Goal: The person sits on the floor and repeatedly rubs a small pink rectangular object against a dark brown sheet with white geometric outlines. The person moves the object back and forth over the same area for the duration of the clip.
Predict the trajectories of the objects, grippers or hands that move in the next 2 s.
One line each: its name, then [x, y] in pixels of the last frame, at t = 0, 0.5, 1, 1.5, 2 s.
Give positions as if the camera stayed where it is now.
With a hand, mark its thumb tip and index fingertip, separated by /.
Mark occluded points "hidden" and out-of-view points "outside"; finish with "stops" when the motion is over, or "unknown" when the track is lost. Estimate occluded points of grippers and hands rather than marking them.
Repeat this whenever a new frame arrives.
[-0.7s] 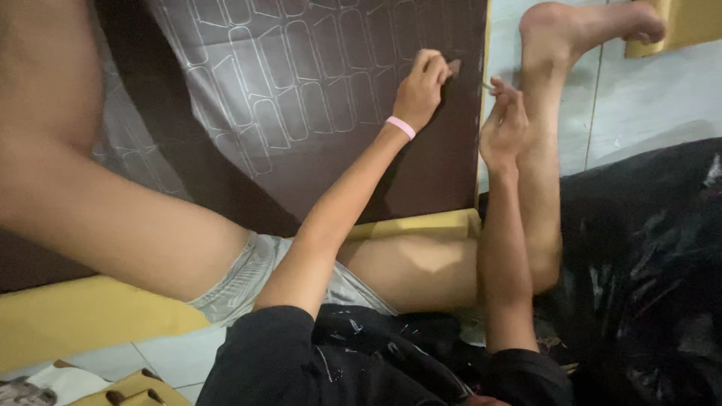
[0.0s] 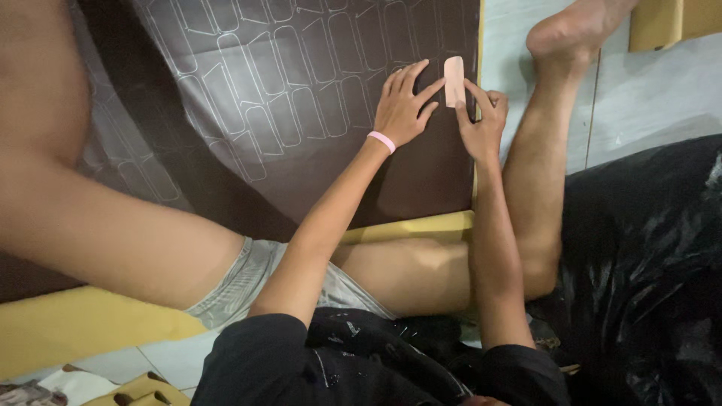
thin marking pen: [493, 99] [493, 101] [461, 97] [464, 55] [475, 116]
left hand: [434, 105]/[443, 79] [445, 102]/[444, 81] [459, 92]/[470, 81] [467, 97]/[464, 85] [450, 99]/[457, 94]
right hand: [460, 106]/[468, 84] [458, 106]/[467, 84] [466, 97]/[463, 94] [479, 58]/[467, 55] [485, 113]/[475, 104]

